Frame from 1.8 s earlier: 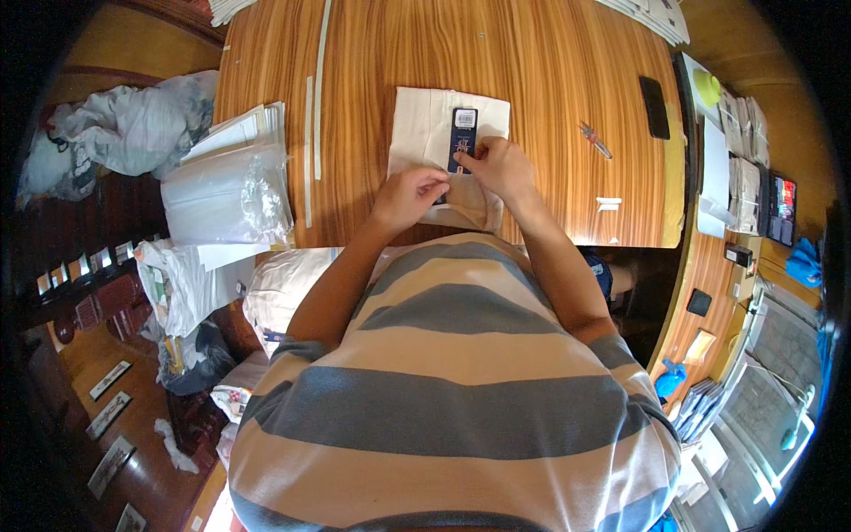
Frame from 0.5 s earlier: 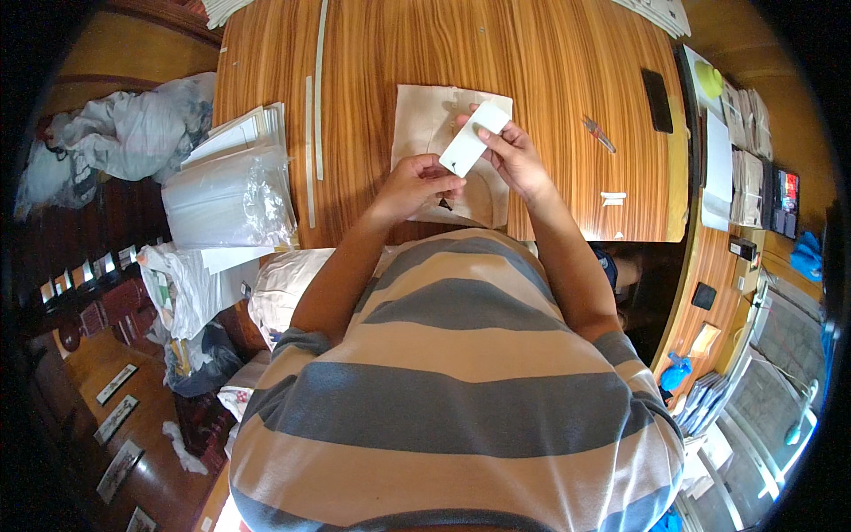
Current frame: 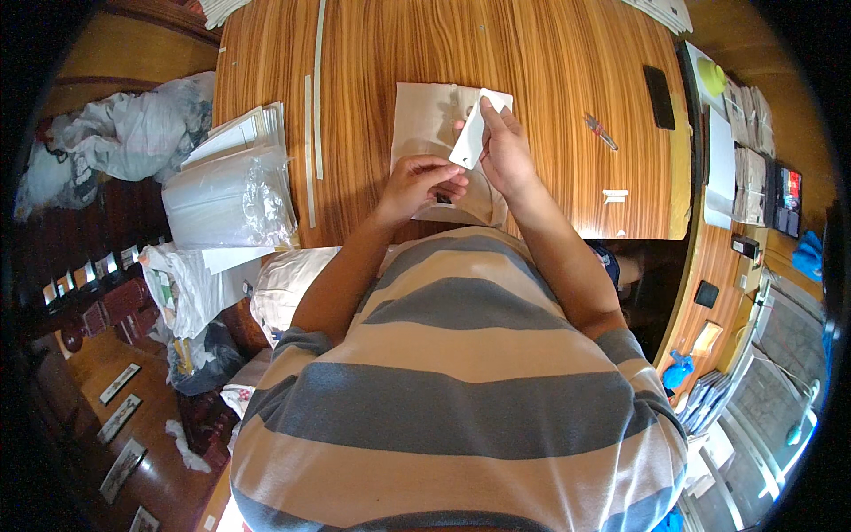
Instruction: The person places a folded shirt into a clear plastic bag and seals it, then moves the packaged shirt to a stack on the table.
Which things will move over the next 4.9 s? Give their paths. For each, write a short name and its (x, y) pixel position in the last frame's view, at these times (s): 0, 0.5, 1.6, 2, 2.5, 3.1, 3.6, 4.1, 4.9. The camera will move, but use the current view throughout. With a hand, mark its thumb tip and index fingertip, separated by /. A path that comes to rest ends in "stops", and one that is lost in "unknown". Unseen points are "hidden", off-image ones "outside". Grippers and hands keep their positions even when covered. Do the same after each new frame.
navy hang tag: (476, 130) (473, 129) (465, 133) (485, 133) (484, 137) (466, 123) (463, 140) (461, 144) (455, 139)
left hand: (452, 168)/(460, 171) (458, 169)/(460, 160) (459, 174)/(448, 154) (460, 182)/(453, 155) (459, 173)/(463, 168) (446, 166)/(448, 163) (429, 208)/(409, 156) (427, 200)/(400, 159) (406, 212)/(393, 216)
right hand: (486, 103)/(474, 98) (488, 98)/(466, 87) (467, 124)/(460, 103) (500, 101)/(462, 93) (494, 91)/(461, 98) (457, 102)/(451, 107) (489, 191)/(506, 159) (496, 176)/(514, 150) (509, 193)/(516, 193)

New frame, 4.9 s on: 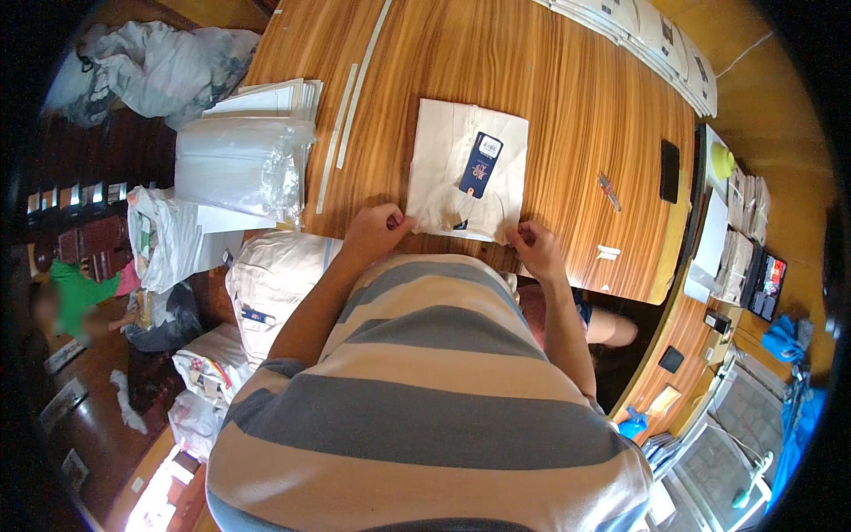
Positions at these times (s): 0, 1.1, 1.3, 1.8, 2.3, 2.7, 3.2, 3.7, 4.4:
red thread snips: (609, 192) (592, 171) (544, 171) (542, 175) (488, 117) (483, 114) (526, 119) (585, 180) (585, 180)
left hand: (413, 222)/(399, 223) (469, 106)/(463, 104) (463, 110)/(456, 107) (459, 108)/(453, 105) (469, 106)/(462, 103) (472, 120)/(468, 116) (443, 177)/(441, 177) (410, 225)/(402, 231) (461, 226)/(452, 179)
right hand: (513, 229)/(519, 230) (586, 168)/(599, 165) (552, 136)/(561, 133) (548, 183)/(552, 168) (485, 126)/(500, 117) (479, 124)/(494, 116) (525, 131)/(539, 127) (516, 220)/(525, 226) (478, 165)/(505, 177)

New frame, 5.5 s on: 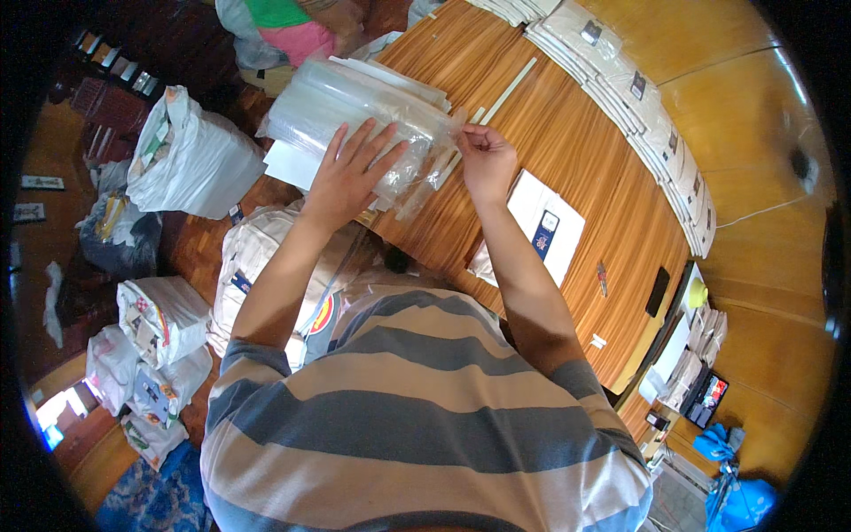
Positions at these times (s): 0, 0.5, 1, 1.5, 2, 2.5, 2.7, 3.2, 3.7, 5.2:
bundle of clear plastic bags: (359, 126) (477, 77) (497, 138) (494, 125) (348, 4) (356, 141) stops
clear plastic bag: hidden hidden (538, 91) (670, 55) (701, 162) (671, 211) (657, 209) (600, 199) (585, 166) (542, 176)
left hand: (374, 194)/(403, 146) (446, 121)/(417, 82) (481, 188)/(447, 123) (494, 184)/(460, 123) (354, 57)/outside (353, 186)/(380, 155) (430, 245)/(423, 176) (600, 175)/(610, 183) (552, 160)/(544, 162) (508, 178)/(503, 176)
right hand: (456, 133)/(464, 128) (527, 24)/(540, 4) (532, 87)/(551, 79) unknown

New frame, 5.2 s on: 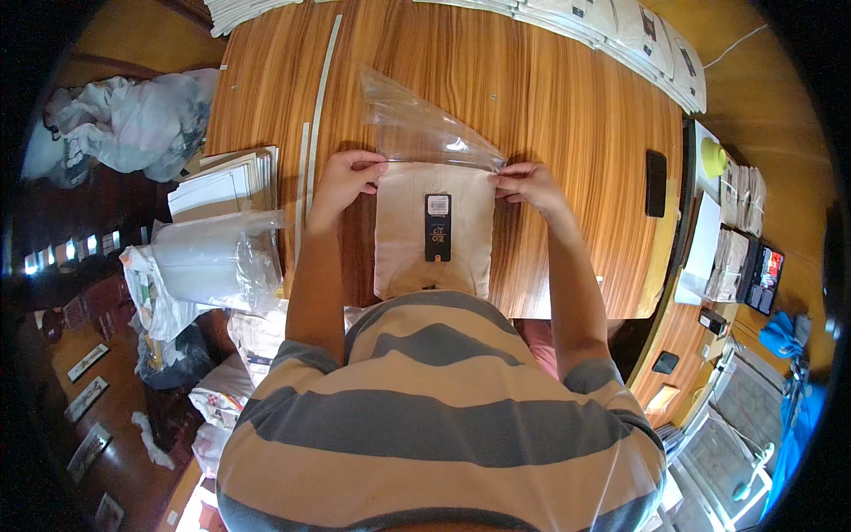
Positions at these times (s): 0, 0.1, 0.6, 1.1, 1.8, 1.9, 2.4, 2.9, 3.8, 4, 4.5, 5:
folded cream shirt: (433, 229) (433, 229) (433, 229) (433, 229) (431, 232) (427, 227) (418, 196) (434, 229) (414, 200) (422, 179) (434, 172) (435, 168)
navy hang tag: (437, 227) (437, 227) (437, 227) (437, 227) (435, 230) (431, 224) (414, 189) (434, 226) hidden hidden hidden hidden
clear plastic bag: (425, 133) (426, 133) (429, 163) (432, 168) (431, 223) (427, 221) (417, 192) (438, 230) (425, 204) (428, 187) (438, 181) (440, 182)
left hand: (385, 164)/(384, 161) (384, 171)/(383, 169) (379, 218)/(376, 220) (391, 229)/(392, 213) (380, 302)/(376, 293) (421, 288)/(416, 268) (477, 308)/(491, 286) (423, 295)/(443, 281) (464, 229)/(462, 195) (465, 231)/(472, 193) (500, 240)/(519, 221) (501, 245)/(524, 228)
right hand: (494, 178)/(496, 177) (494, 188)/(496, 185) (494, 229)/(496, 224) (493, 226)/(495, 212) (485, 307)/(486, 306) (488, 287)/(486, 286) (454, 221)/(453, 232) (478, 262)/(470, 277) (525, 266)/(528, 261) (510, 253)/(519, 237) (522, 247)/(524, 234) (535, 270)/(536, 261)

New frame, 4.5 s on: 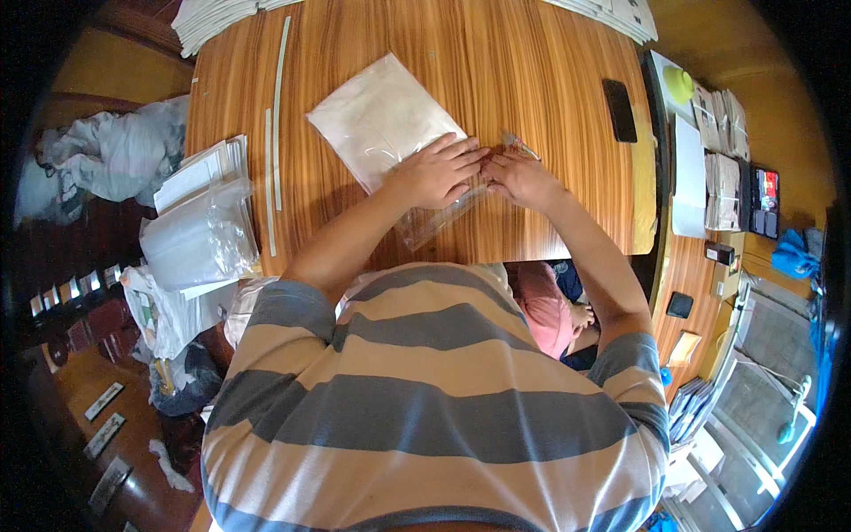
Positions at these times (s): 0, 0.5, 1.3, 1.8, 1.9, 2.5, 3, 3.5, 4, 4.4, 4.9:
folded cream shirt: (387, 129) (388, 127) (392, 127) (393, 125) (394, 126) (395, 127) (398, 127) (398, 129) (401, 153) (394, 138) (389, 131)
clear plastic bag: (395, 140) (396, 139) (398, 139) (399, 137) (400, 138) (399, 138) (403, 140) (404, 145) (407, 169) (392, 140) (387, 131)
left hand: (466, 186)/(482, 164) (469, 191)/(489, 171) (469, 188)/(487, 168) (466, 183)/(488, 167) (466, 183)/(489, 167) (469, 185)/(490, 167) (468, 186)/(490, 168) (428, 208)/(438, 178) (399, 272)/(408, 251) (352, 164)/(363, 167) (357, 159)/(368, 166)
right hand: (492, 190)/(491, 177) (507, 207)/(506, 198) (495, 229)/(493, 222) (476, 242)/(472, 231) (474, 247)/(469, 235) (465, 256)/(454, 241) (448, 272)/(440, 256) (484, 228)/(476, 207) (495, 235)/(493, 228) (462, 133)/(455, 129) (455, 119)/(450, 130)

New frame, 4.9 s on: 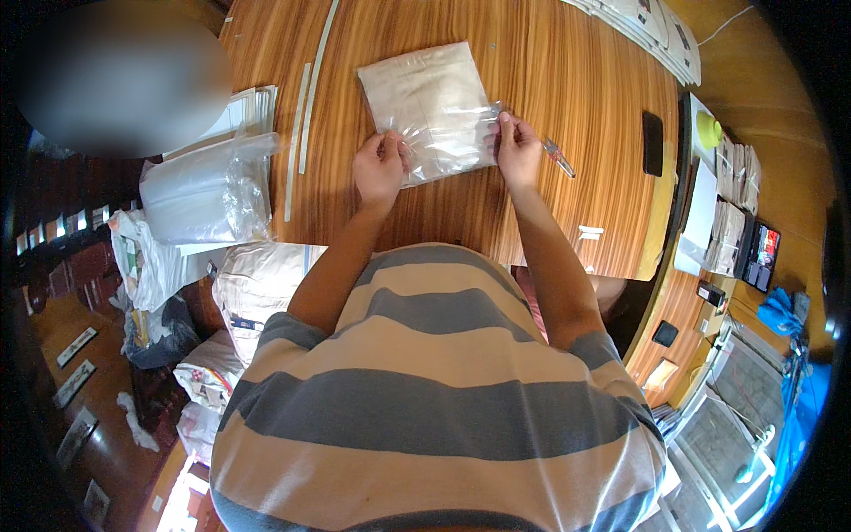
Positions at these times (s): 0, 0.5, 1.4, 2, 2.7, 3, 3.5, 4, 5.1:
folded cream shirt: (429, 113) (421, 109) (413, 105) (442, 136) (447, 146) (445, 137) (445, 142) (471, 112) (445, 148)
clear plastic bag: (429, 113) (422, 108) (414, 104) (443, 135) (447, 142) (446, 136) (444, 142) (468, 113) (447, 146)
left hand: (393, 135)/(402, 144) (387, 137)/(381, 134) (439, 152)/(433, 114) (452, 135)/(448, 97) (454, 149)/(446, 108) (450, 131)/(446, 93) (448, 176)/(422, 117) (368, 120)/(404, 114) (438, 133)/(442, 100)
right hand: (501, 117)/(492, 126) (490, 105)/(493, 116) (436, 112)/(444, 75) (441, 128)/(460, 89) (441, 136)/(459, 102) (449, 119)/(457, 94) (476, 140)/(507, 112) (497, 174)/(509, 157) (449, 132)/(466, 99)

